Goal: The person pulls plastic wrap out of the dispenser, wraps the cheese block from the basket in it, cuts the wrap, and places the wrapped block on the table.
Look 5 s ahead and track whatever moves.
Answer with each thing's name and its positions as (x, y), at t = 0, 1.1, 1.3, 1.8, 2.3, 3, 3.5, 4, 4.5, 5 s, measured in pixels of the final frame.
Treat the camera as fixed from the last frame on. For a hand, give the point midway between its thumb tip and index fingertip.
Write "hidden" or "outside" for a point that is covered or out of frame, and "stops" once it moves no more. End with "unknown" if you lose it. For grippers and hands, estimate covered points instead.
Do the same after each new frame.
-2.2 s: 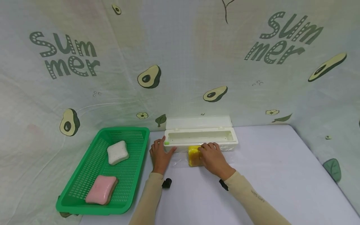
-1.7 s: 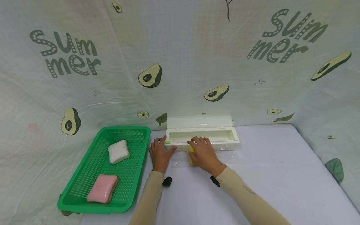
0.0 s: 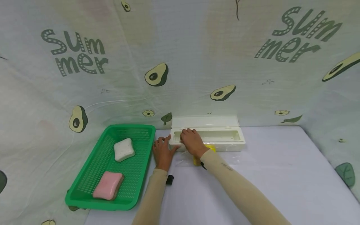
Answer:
yellow cheese block: (206, 153) (206, 153) (206, 153) (206, 153) (206, 153) (206, 153) (207, 157) (208, 157) (207, 162) (207, 169)
green sliding cutter: (182, 141) (207, 140) (210, 140) (227, 139) (242, 139) stops
clear plastic wrap sheet: (207, 155) (207, 155) (207, 155) (207, 155) (207, 155) (206, 156) (205, 157) (206, 157) (204, 162) (206, 170)
left hand: (175, 141) (175, 142) (175, 142) (175, 142) (175, 142) (175, 142) (183, 150) (196, 154) (197, 157) (201, 158)
right hand: (182, 142) (208, 143) (210, 143) (229, 143) (244, 143) (218, 148) (215, 151) (214, 153) (214, 158) (215, 166)

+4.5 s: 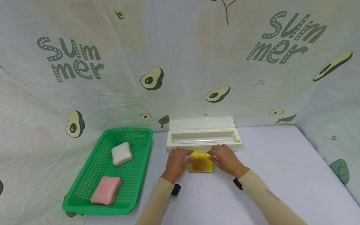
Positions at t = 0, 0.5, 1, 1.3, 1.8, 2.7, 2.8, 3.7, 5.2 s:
yellow cheese block: (201, 162) (202, 169) (205, 172) (205, 171) (204, 172) (203, 171) (204, 171) (203, 171) (205, 177)
clear plastic wrap sheet: (201, 163) (203, 171) (211, 186) (209, 186) (207, 184) (203, 170) (204, 169) (202, 169) (205, 173)
left hand: (194, 158) (198, 159) (204, 160) (202, 162) (201, 188) (206, 183) (204, 179) (199, 173) (201, 173)
right hand: (210, 159) (212, 166) (214, 173) (214, 173) (218, 190) (213, 176) (213, 174) (205, 178) (208, 175)

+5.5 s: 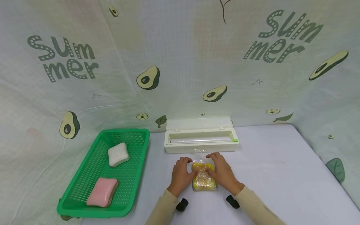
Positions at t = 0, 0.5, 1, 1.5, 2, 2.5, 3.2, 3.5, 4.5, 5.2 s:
left hand: (196, 167) (195, 167) (198, 167) (198, 167) (201, 173) (203, 183) (203, 187) (202, 188) (195, 175) (197, 184)
right hand: (208, 165) (210, 164) (208, 167) (207, 166) (207, 170) (211, 179) (212, 188) (212, 183) (208, 168) (219, 186)

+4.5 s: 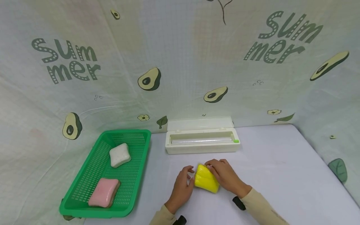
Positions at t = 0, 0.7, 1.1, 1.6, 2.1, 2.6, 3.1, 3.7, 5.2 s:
yellow cheese block: (207, 179) (206, 176) (220, 173) (248, 168) (264, 165) (271, 164) stops
clear plastic wrap sheet: (207, 179) (206, 176) (220, 173) (248, 168) (264, 165) (271, 164) stops
left hand: (196, 176) (198, 184) (213, 183) (241, 180) (257, 179) (258, 179) (229, 165) (184, 142) (182, 141)
right hand: (208, 169) (220, 187) (235, 182) (266, 177) (284, 177) (290, 175) (255, 158) (224, 142) (220, 140)

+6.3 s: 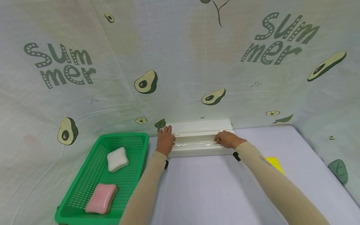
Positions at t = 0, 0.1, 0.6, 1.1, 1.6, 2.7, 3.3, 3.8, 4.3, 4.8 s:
right hand: (218, 143) (218, 143) (218, 144) (212, 144) (197, 143) unknown

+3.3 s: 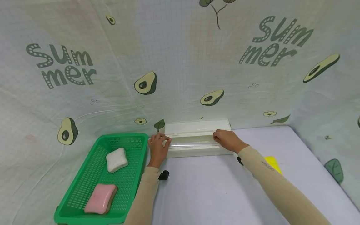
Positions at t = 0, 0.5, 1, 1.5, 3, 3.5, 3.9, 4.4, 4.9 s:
left hand: (171, 140) (171, 142) (171, 144) (170, 144) (169, 155) stops
right hand: (217, 142) (222, 141) (224, 144) (227, 141) (231, 150) (233, 150) (233, 150) stops

